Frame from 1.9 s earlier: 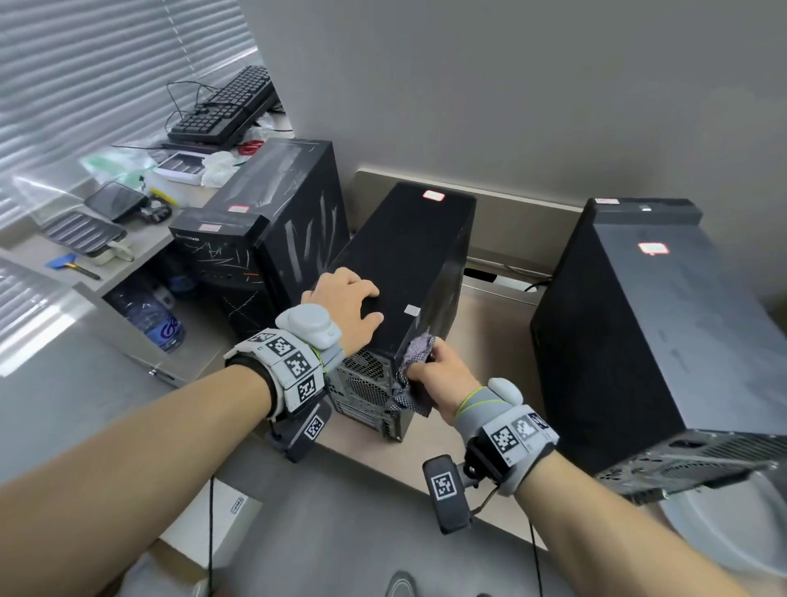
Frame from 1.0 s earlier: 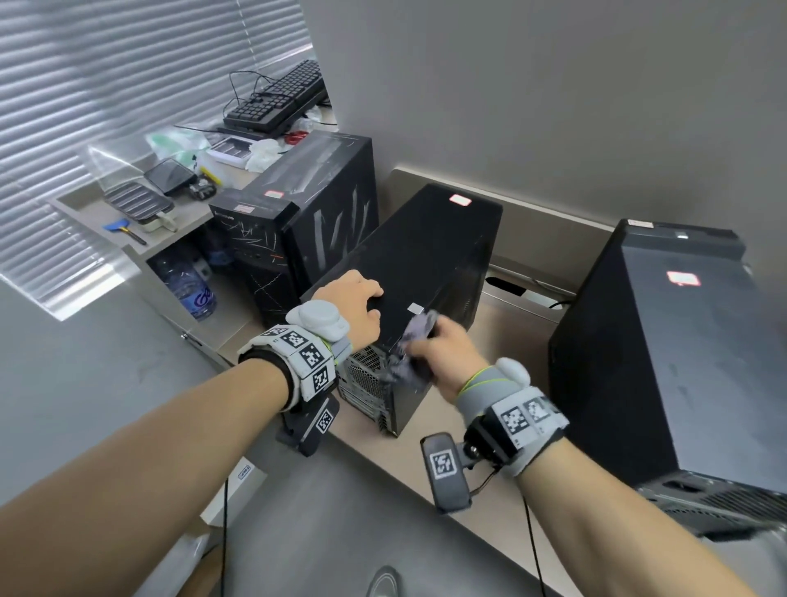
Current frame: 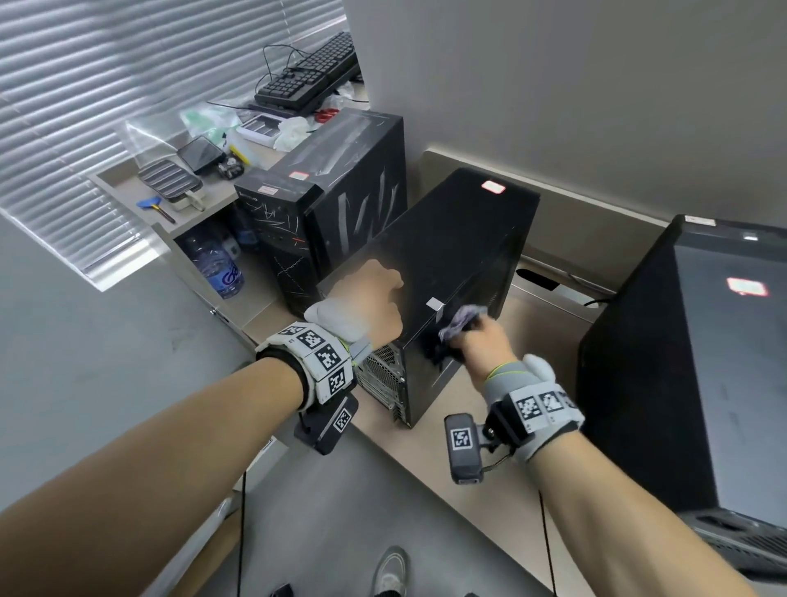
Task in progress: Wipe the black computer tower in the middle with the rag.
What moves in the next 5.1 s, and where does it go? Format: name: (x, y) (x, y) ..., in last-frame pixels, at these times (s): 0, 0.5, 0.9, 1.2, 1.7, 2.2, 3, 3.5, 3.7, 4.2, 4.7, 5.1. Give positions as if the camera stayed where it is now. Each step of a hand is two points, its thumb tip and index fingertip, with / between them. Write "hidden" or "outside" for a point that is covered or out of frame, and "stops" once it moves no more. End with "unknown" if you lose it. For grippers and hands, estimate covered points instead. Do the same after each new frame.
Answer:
grey-purple rag: (455, 330) (464, 315) (455, 332) (454, 331) (458, 319) (461, 338) (455, 368) (485, 299) (503, 259) (487, 257) (499, 244) (526, 212)
left hand: (391, 302)/(398, 283) (390, 302)/(398, 283) (388, 302)/(397, 284) (387, 303)/(396, 286) (387, 301)/(395, 284) (386, 301)/(396, 281) (388, 304)/(395, 286) (388, 293)/(397, 279) (409, 274)/(404, 260) (419, 274)/(419, 252) stops
right hand: (446, 342)/(450, 328) (451, 326)/(461, 310) (451, 340)/(452, 326) (449, 338)/(451, 323) (457, 324)/(458, 308) (459, 346)/(460, 329) (448, 371)/(447, 367) (475, 305)/(481, 294) (490, 261)/(500, 246) (472, 263)/(487, 261) (482, 245)/(498, 247) (508, 212)/(521, 217)

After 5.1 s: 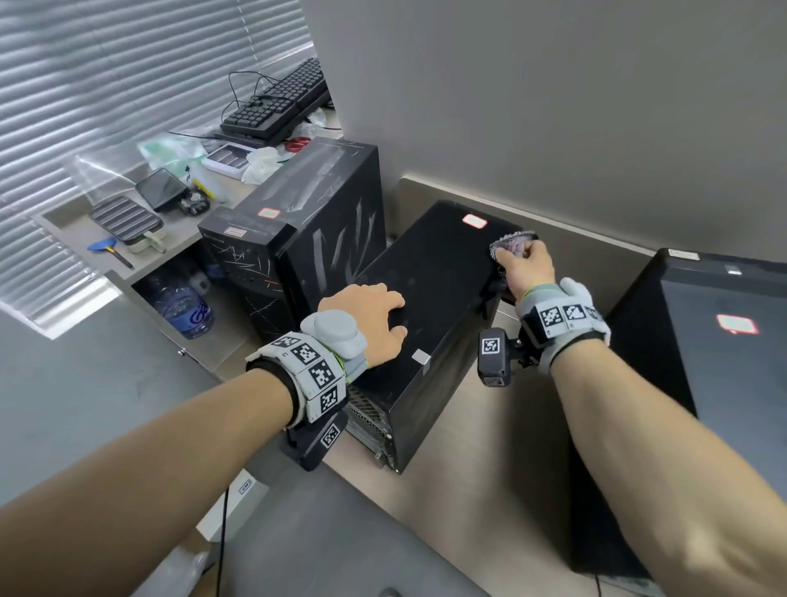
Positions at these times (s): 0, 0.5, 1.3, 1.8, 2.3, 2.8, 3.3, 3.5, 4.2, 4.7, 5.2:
grey-purple rag: (509, 249) (473, 355) (475, 344) (475, 352) (496, 306) (483, 332) (478, 344) (478, 343) (492, 305) (493, 307) (498, 307)
right hand: (491, 250)/(505, 253) (457, 356)/(459, 349) (468, 349)/(466, 337) (466, 356)/(465, 348) (476, 322)/(478, 308) (470, 349)/(464, 338) (470, 355)/(471, 352) (470, 353)/(467, 345) (485, 323)/(488, 306) (489, 321)/(493, 305) (484, 316)/(489, 306)

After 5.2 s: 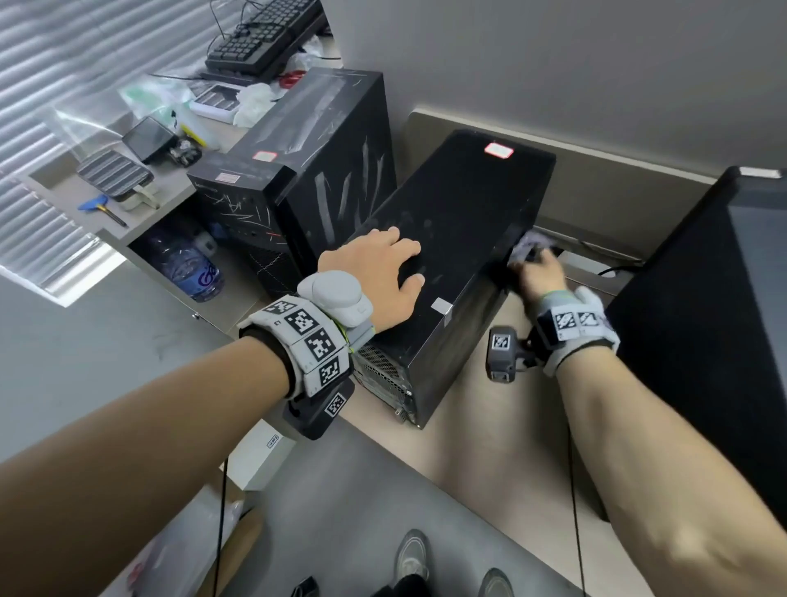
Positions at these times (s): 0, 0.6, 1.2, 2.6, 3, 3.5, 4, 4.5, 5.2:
grey-purple rag: (528, 250) (435, 393) (431, 378) (445, 404) (478, 312) (435, 417) (451, 291) (367, 341) (305, 323)
left hand: (419, 268)/(417, 237) (419, 273)/(414, 237) (398, 307)/(390, 271) (395, 308)/(390, 274) (397, 310)/(392, 275) (395, 311)/(391, 275) (362, 311)/(363, 285) (301, 348)/(326, 299) (266, 328)/(297, 286)
right hand: (510, 262)/(517, 250) (441, 385)/(441, 379) (428, 382)/(433, 366) (440, 412)/(439, 403) (471, 318)/(483, 307) (433, 416)/(433, 404) (438, 324)/(440, 295) (388, 383)/(370, 376) (310, 373)/(318, 349)

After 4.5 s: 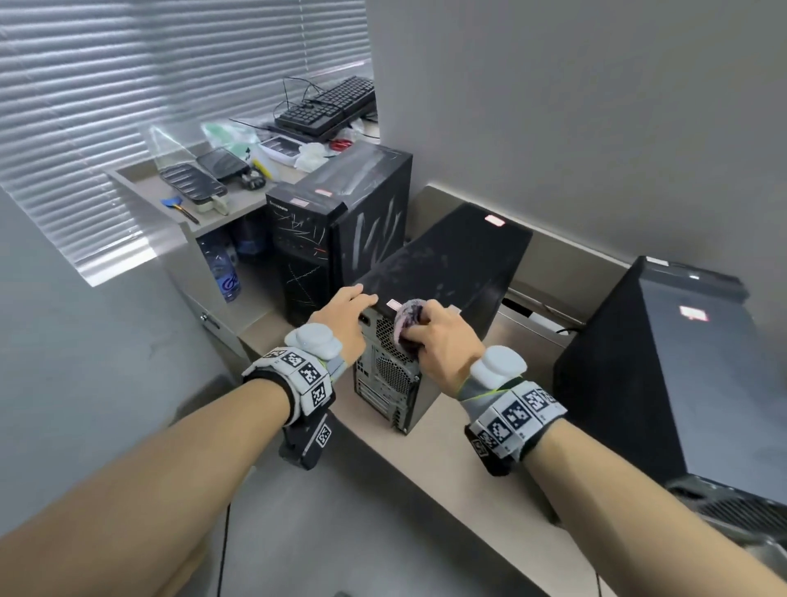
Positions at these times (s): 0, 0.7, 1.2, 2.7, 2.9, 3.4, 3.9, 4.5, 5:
grey-purple rag: (407, 320) (364, 303) (357, 305) (357, 316) (388, 338) (422, 359) (375, 369) (361, 348) (375, 362)
left hand: (351, 325)/(373, 293) (324, 308)/(349, 283) (358, 315)/(351, 319) (356, 319)/(352, 313) (390, 343)/(381, 338) (423, 359)/(412, 353) (371, 368)/(369, 359) (369, 348)/(359, 340) (371, 356)/(370, 349)
right hand: (420, 349)/(403, 348) (363, 338)/(367, 324) (370, 336)/(355, 317) (442, 316)/(426, 301) (441, 317)/(426, 305) (444, 313)/(430, 301) (443, 312)/(428, 296) (447, 317)/(431, 302) (448, 319)/(434, 305)

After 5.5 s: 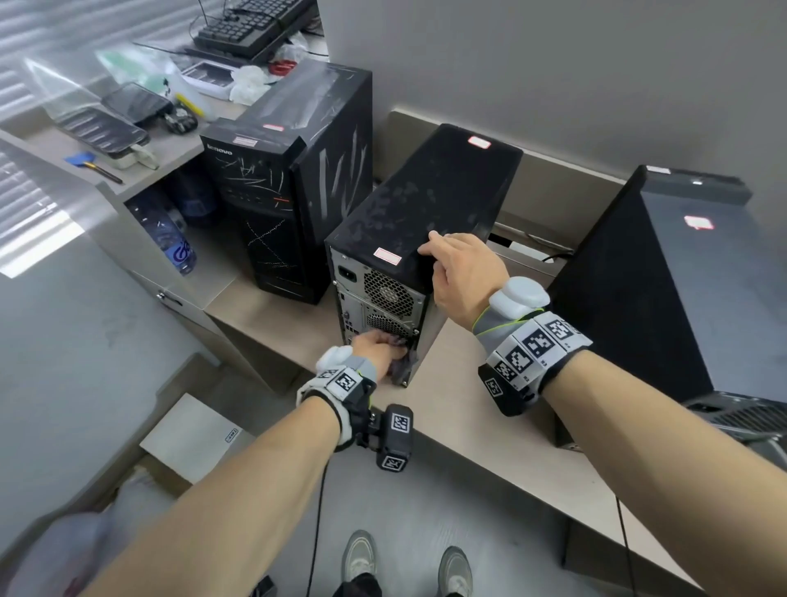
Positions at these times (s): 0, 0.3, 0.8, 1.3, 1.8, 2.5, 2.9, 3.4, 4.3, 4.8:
grey-purple rag: (400, 357) (350, 329) (343, 335) (355, 350) (401, 368) (383, 351) (345, 321) (351, 315) (379, 337) (394, 367)
left hand: (401, 354)/(396, 346) (346, 320)/(342, 315) (342, 326)/(340, 321) (356, 347)/(361, 345) (396, 367)/(392, 356) (371, 343)/(369, 336) (338, 309)/(337, 316) (340, 303)/(338, 299) (386, 325)/(383, 321) (386, 356)/(390, 353)

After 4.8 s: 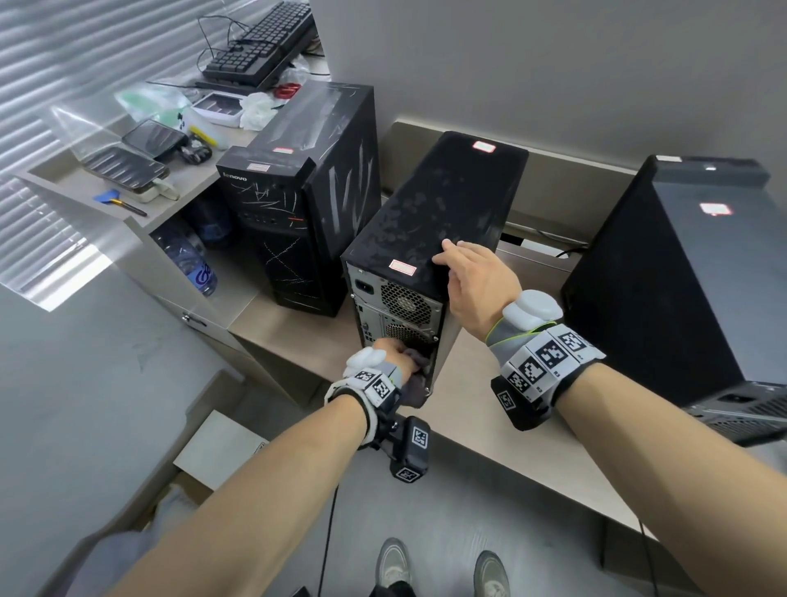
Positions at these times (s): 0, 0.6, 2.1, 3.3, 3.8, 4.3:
grey-purple rag: (416, 375) (379, 365) (403, 388) hidden (432, 391) (441, 388)
left hand: (407, 365)/(411, 361) (374, 351)/(369, 357) (398, 375)/(397, 375) unknown

